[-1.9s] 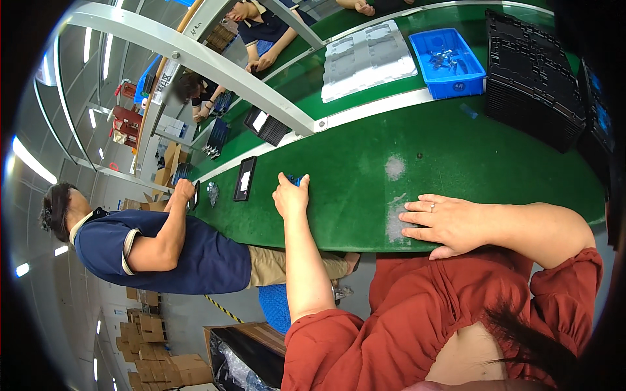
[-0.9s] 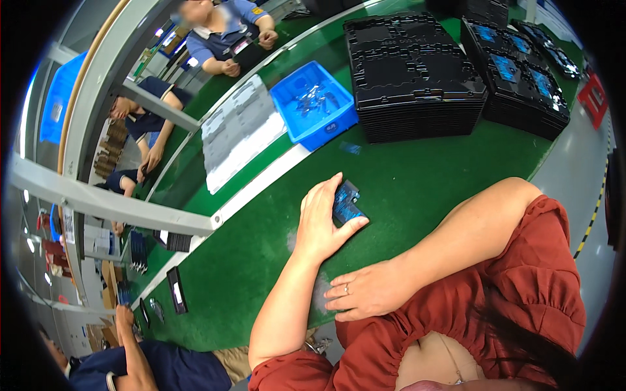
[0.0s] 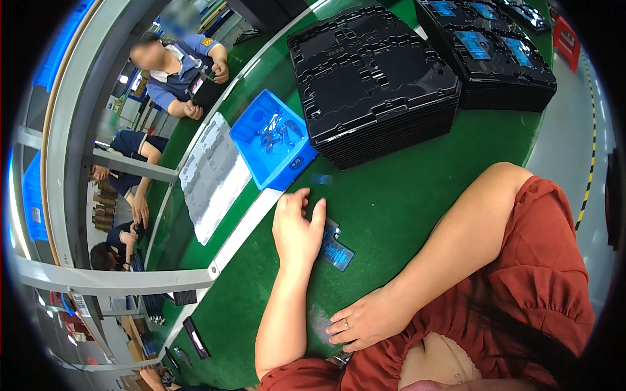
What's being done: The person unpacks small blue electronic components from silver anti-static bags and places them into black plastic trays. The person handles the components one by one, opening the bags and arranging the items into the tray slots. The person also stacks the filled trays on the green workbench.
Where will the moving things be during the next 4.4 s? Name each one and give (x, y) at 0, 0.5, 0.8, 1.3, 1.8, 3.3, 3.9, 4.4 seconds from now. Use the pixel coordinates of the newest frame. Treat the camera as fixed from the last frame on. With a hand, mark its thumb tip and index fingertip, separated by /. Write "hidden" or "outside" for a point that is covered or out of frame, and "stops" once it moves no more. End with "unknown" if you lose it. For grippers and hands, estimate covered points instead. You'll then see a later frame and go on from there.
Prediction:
left hand: (321, 204)/(307, 193) (315, 176)/(308, 178) (265, 162)/(251, 151) (300, 213)/(299, 208) (292, 212)/(294, 209) (291, 220)/(291, 217) stops
right hand: (367, 342)/(344, 347) (365, 346)/(344, 350) (366, 344)/(344, 349) (365, 341)/(343, 347) (368, 330)/(343, 344) outside outside outside

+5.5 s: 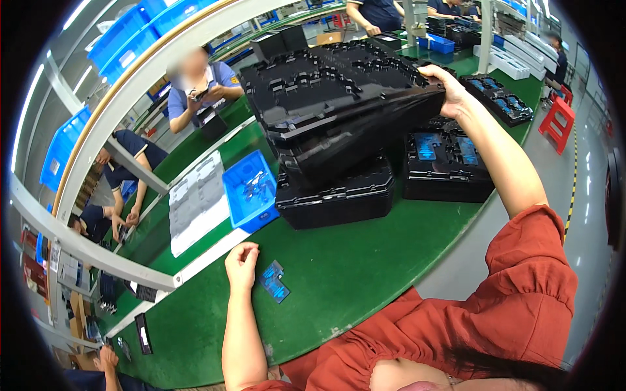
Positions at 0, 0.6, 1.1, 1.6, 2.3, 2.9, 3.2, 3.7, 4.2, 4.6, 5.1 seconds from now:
stack of empty black trays: (337, 108) (318, 151) (328, 144) stops
stack of empty black trays: (411, 77) (411, 77) (411, 77) (411, 77) (413, 74) (412, 76) (413, 74) (413, 75) (431, 84) (432, 86) (425, 85)
left hand: (254, 251)/(254, 247) (222, 182)/(219, 170) (287, 200)/(259, 175) (312, 213)/(276, 178) (370, 287)/(383, 265) (368, 293)/(370, 278) (367, 289)/(371, 273) stops
right hand: (422, 67)/(414, 75) (377, 86)/(386, 68) (366, 116)/(356, 88) (370, 105)/(355, 86) (438, 77)/(441, 79) (434, 87)/(436, 90) (433, 78)/(436, 84) (435, 76)/(437, 83) (460, 86)/(461, 91) (460, 89)/(461, 94) (455, 89)/(456, 93)

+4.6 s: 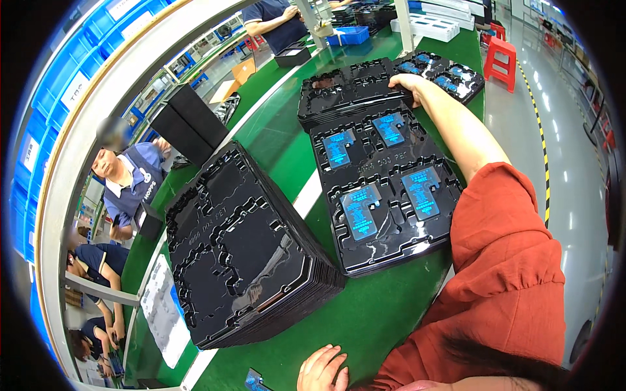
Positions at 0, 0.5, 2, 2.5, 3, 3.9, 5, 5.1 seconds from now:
stack of empty black trays: (352, 94) (344, 95) (253, 209) (227, 226) (213, 244) (208, 250) (207, 236) (207, 236)
black tray with white label: hidden hidden hidden hidden (340, 119) (340, 119) (335, 106) (334, 107)
left hand: (344, 370)/(343, 357) (344, 371)/(344, 357) (283, 375)/(270, 371) (233, 317)/(177, 290) (227, 308)/(177, 288) (212, 321)/(156, 296) (223, 337)/(160, 314) (224, 339)/(159, 317)
right hand: (387, 84)/(389, 89) (381, 86)/(384, 90) (324, 99)/(321, 100) (249, 84)/(256, 87) (242, 167)/(226, 142) (209, 195)/(210, 160) (372, 114)/(366, 112) (375, 117)/(368, 118)

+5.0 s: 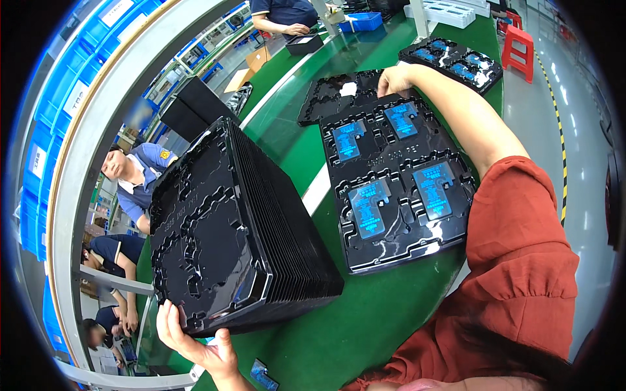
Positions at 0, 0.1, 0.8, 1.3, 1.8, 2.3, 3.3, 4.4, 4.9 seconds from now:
blue L-shaped battery: outside outside outside outside outside outside outside outside (253, 383)
black tray with white label: (347, 95) (346, 95) (353, 90) (338, 75) (238, 191) (154, 300) hidden hidden hidden
left hand: (226, 330)/(166, 307) (226, 332)/(166, 309) (234, 325)/(171, 303) (233, 318)/(175, 299) (184, 314)/(122, 307) (244, 320)/(181, 282) outside outside (270, 388)/(228, 364)
right hand: (386, 102)/(380, 100) (389, 106)/(382, 106) (386, 94)/(384, 91) (385, 57)/(378, 54) (385, 65)/(352, 69) (273, 107)/(227, 100) outside outside outside

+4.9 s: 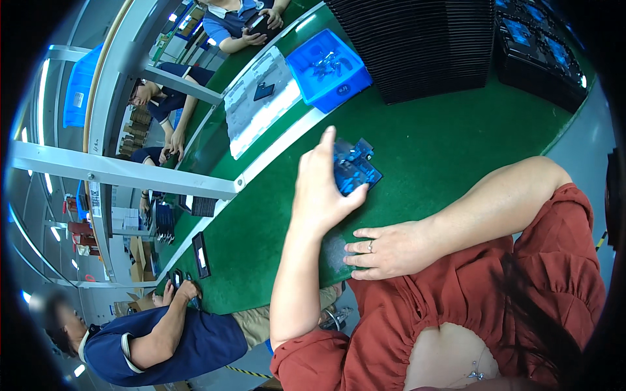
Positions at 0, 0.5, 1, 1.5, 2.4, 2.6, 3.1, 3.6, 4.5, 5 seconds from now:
blue L-shaped battery: (367, 171) (367, 171) (367, 171) (367, 171) (367, 171) (367, 171) (366, 176) (379, 193) outside outside
blue L-shaped battery: (346, 168) (355, 168) (355, 168) (355, 168) (355, 168) (355, 168) (364, 175) (376, 191) outside outside
blue L-shaped battery: (263, 91) (263, 91) (263, 91) (271, 88) (367, 156) (365, 165) (367, 173) (377, 189) outside outside
left hand: (360, 188)/(327, 129) (360, 175)/(332, 139) (340, 161)/(333, 146) (345, 158)/(338, 143) (327, 151)/(326, 140) (321, 155)/(320, 144) (318, 156)/(319, 149) (321, 155)/(321, 149) (314, 165)/(315, 159) (315, 165)/(316, 159)
right hand: (381, 273)/(355, 272) (379, 274)/(361, 270) (276, 114)/(257, 116) (288, 80)/(262, 90) (394, 167)/(352, 130) (388, 175)/(347, 141) (391, 181)/(344, 155) (398, 194)/(348, 162) outside outside

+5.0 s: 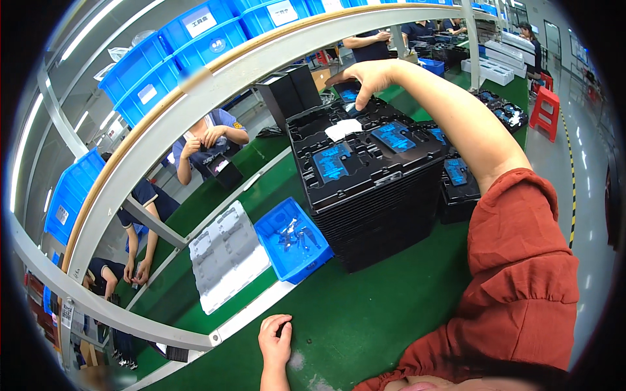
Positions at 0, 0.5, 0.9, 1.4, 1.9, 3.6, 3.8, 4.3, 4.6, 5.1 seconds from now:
blue L-shaped battery: (333, 162) (333, 162) (333, 162) (330, 147) (332, 114) (453, 167) (453, 167) hidden hidden hidden
blue L-shaped battery: (394, 137) (394, 137) (394, 137) (388, 116) (400, 100) (495, 168) (495, 168) (495, 168) (495, 168) hidden
blue L-shaped battery: (350, 97) (307, 129) (307, 129) hidden hidden hidden hidden hidden hidden hidden
black tray with white label: (360, 145) (360, 145) (351, 143) (358, 124) (367, 105) (463, 152) (472, 156) stops
right hand: (364, 109)/(329, 83) (324, 114)/(311, 96) (406, 134)/(410, 111) (409, 106)/(402, 91) (417, 96)/(410, 84) (502, 161)/(502, 150) (497, 162)/(498, 144) (407, 180)/(396, 153) (409, 172)/(400, 155) outside

